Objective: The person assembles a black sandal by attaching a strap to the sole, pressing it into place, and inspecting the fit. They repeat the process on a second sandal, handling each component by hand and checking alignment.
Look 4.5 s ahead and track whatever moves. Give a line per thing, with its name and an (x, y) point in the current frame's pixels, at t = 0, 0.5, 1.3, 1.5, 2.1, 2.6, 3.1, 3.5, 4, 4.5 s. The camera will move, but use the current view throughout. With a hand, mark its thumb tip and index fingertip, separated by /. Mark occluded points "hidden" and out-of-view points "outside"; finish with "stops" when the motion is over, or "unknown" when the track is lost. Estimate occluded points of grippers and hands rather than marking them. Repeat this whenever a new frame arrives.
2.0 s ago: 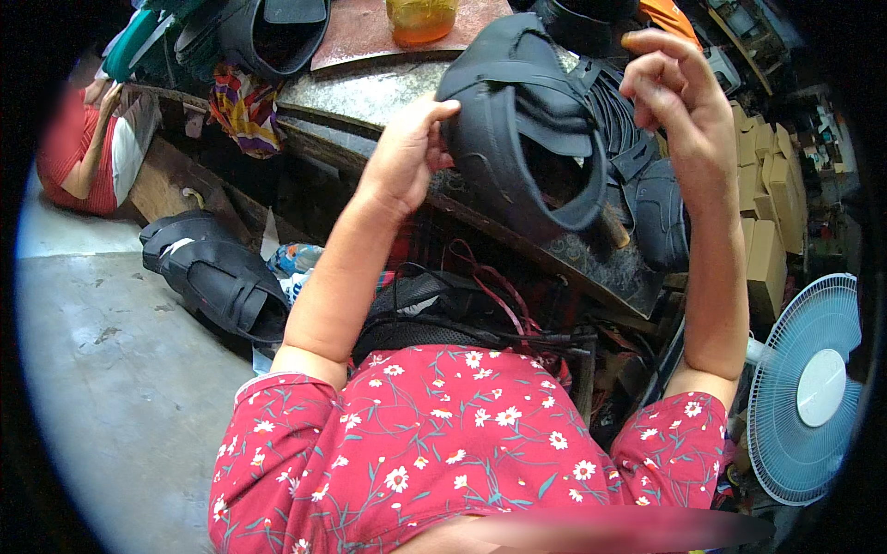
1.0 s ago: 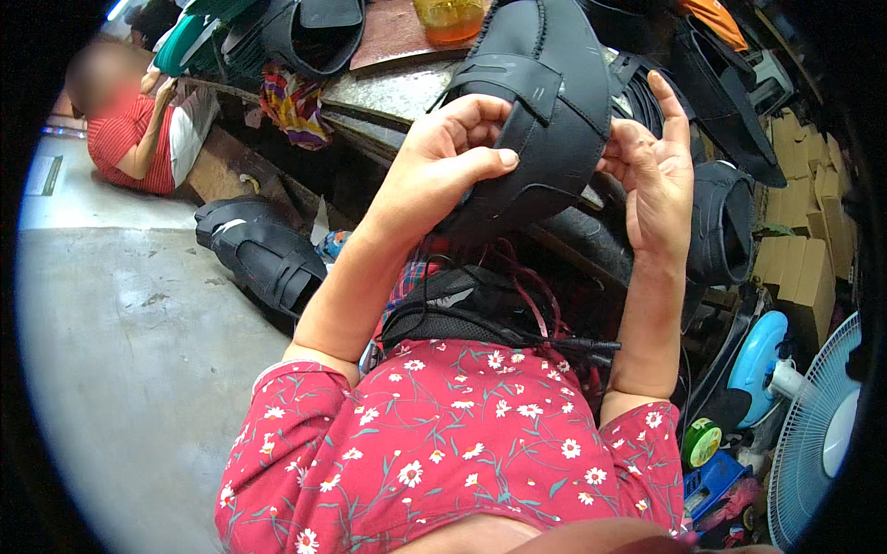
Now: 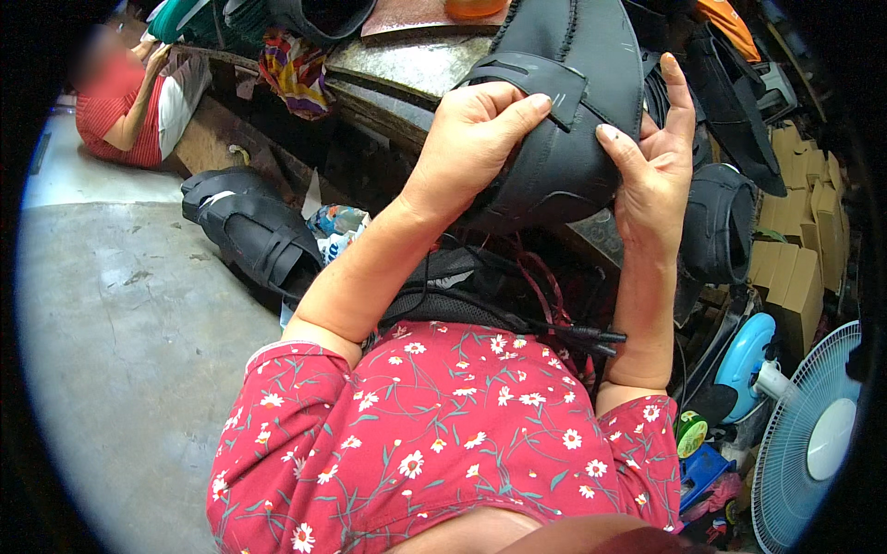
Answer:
black shoe upper with strap: (561, 104) (567, 102) (566, 95) (576, 94) (594, 87) (729, 152) (747, 163) (741, 183) (711, 172) (713, 211)
black shoe upper: (718, 224) (718, 224) (718, 224) (718, 224) (718, 224) (718, 224) (734, 230) (799, 293) (773, 197) (690, 94)
black slotted strap: hidden hidden hidden hidden hidden (637, 92) (637, 92) (637, 92) (637, 92) (618, 88)
left hand: (545, 97)/(545, 129) (563, 118)/(557, 142) (602, 136)/(586, 164) (569, 155)/(565, 154) (559, 223)/(555, 161) (687, 268)/(706, 194) (690, 241)/(725, 168) (698, 299)/(728, 266) (681, 293)/(716, 255) (564, 94)/(572, 84)
right hand: (600, 127)/(657, 61) (603, 128)/(665, 67) (617, 126)/(677, 75) (643, 119)/(691, 83) (600, 230)/(659, 106) (765, 297)/(820, 251) (717, 261)/(764, 246) (788, 340)/(817, 399) (785, 268)/(833, 291) (721, 121)/(766, 83)

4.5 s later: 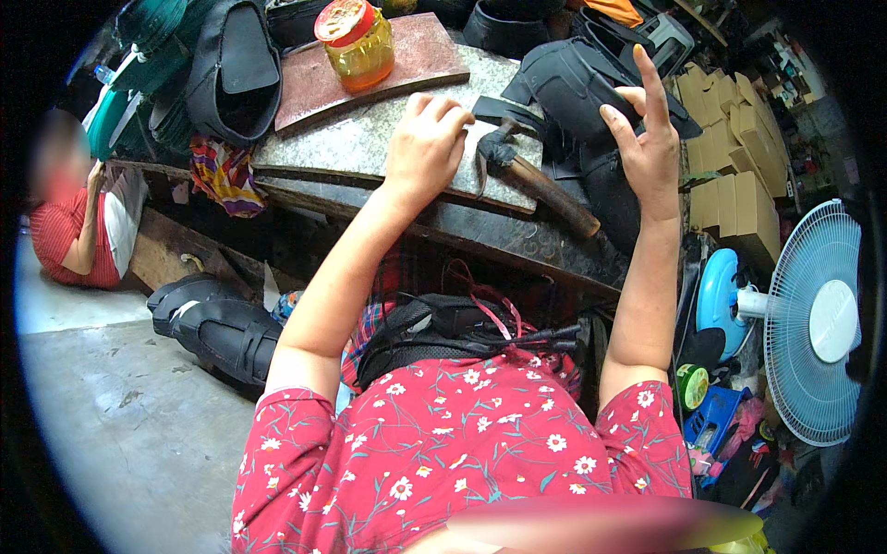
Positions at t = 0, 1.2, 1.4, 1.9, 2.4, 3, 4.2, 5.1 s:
black shoe upper: (575, 90) (554, 90) stops
black shoe upper: (624, 48) (624, 48) (609, 48) (666, 48) (470, 82) (480, 104) (438, 130) (387, 200)
black slotted strap: (506, 114) (453, 108) (451, 108) (449, 110) (386, 119) (386, 119) hidden hidden
left hand: (464, 133)/(468, 122) (422, 128)/(411, 117) (423, 127)/(410, 117) (429, 124)/(409, 117) (387, 28)/outside (406, 9)/(369, 7) (371, 82)/(363, 89) (321, 175)/(363, 159)
right hand: (608, 104)/(638, 50) (632, 27)/outside (599, 30)/(629, 3) (685, 13)/(719, 8) (589, 106)/(561, 3) (517, 184)/(460, 163) (501, 185)/(448, 174) (453, 105)/(440, 78)

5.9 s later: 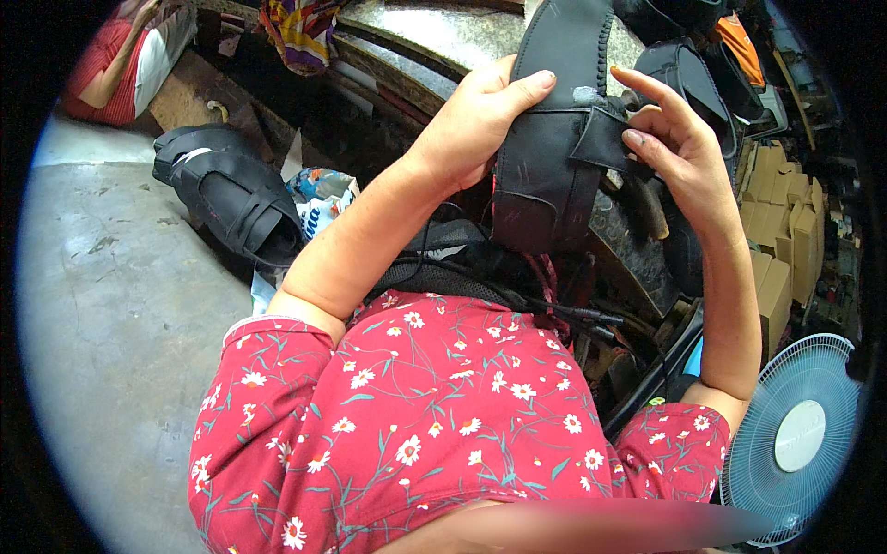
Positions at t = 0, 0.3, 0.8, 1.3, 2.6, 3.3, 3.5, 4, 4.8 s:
black shoe upper: (554, 125) (550, 126) (547, 125) (546, 125) (542, 134) (537, 125) (531, 118) (516, 114) (557, 122)
black slotted strap: (617, 141) (629, 131) (607, 123) (608, 121) (589, 125) (591, 113) (583, 103) (550, 98) (491, 110)
left hand: (550, 74)/(570, 77) (547, 71)/(566, 70) (549, 74)/(568, 76) (551, 73)/(569, 76) (567, 106)/(565, 94) (567, 114)/(568, 92) (561, 121)/(557, 87) (528, 84)/(525, 70) (497, 101)/(510, 36)
right hand: (623, 138)/(615, 71) (631, 121)/(620, 52) (610, 114)/(594, 48) (605, 108)/(597, 42) (590, 114)/(585, 49) (572, 121)/(574, 36) (559, 112)/(585, 4) (533, 79)/outside (609, 143)/(660, 75)

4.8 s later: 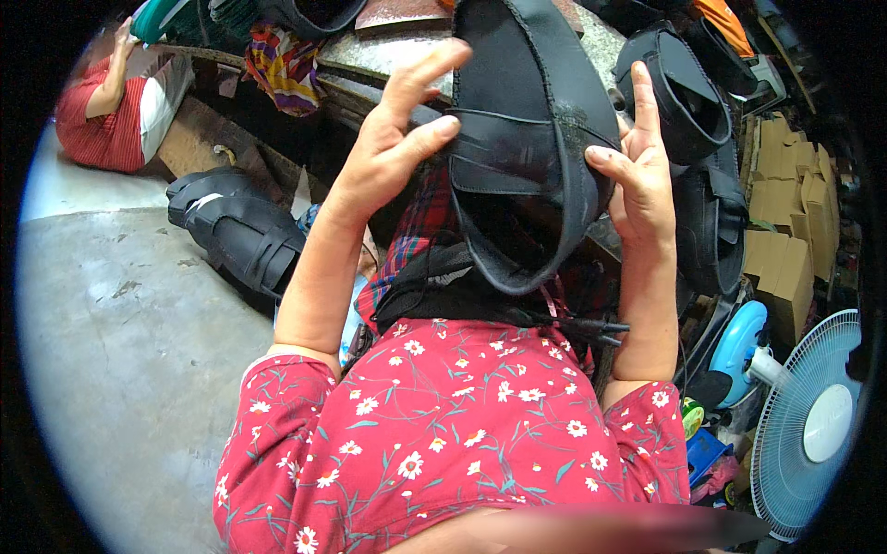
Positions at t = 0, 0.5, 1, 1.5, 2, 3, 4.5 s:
black shoe upper: (534, 138) (521, 151) (518, 158) (517, 160) (520, 149) (524, 159) (528, 153)
black slotted strap: (464, 138) (491, 157) (500, 142) (502, 146) (506, 147) (514, 144) (523, 150)
left hand: (467, 130)/(469, 63) (506, 142)/(499, 134) (519, 118)/(508, 115) (523, 130)/(509, 120) (530, 135)/(511, 115) (529, 131)/(511, 121) (539, 139)/(515, 112)
right hand: (584, 152)/(633, 69) (546, 165)/(615, 67) (563, 154)/(610, 62) (564, 149)/(609, 63) (571, 153)/(618, 67) (574, 154)/(622, 70) (562, 161)/(614, 74)

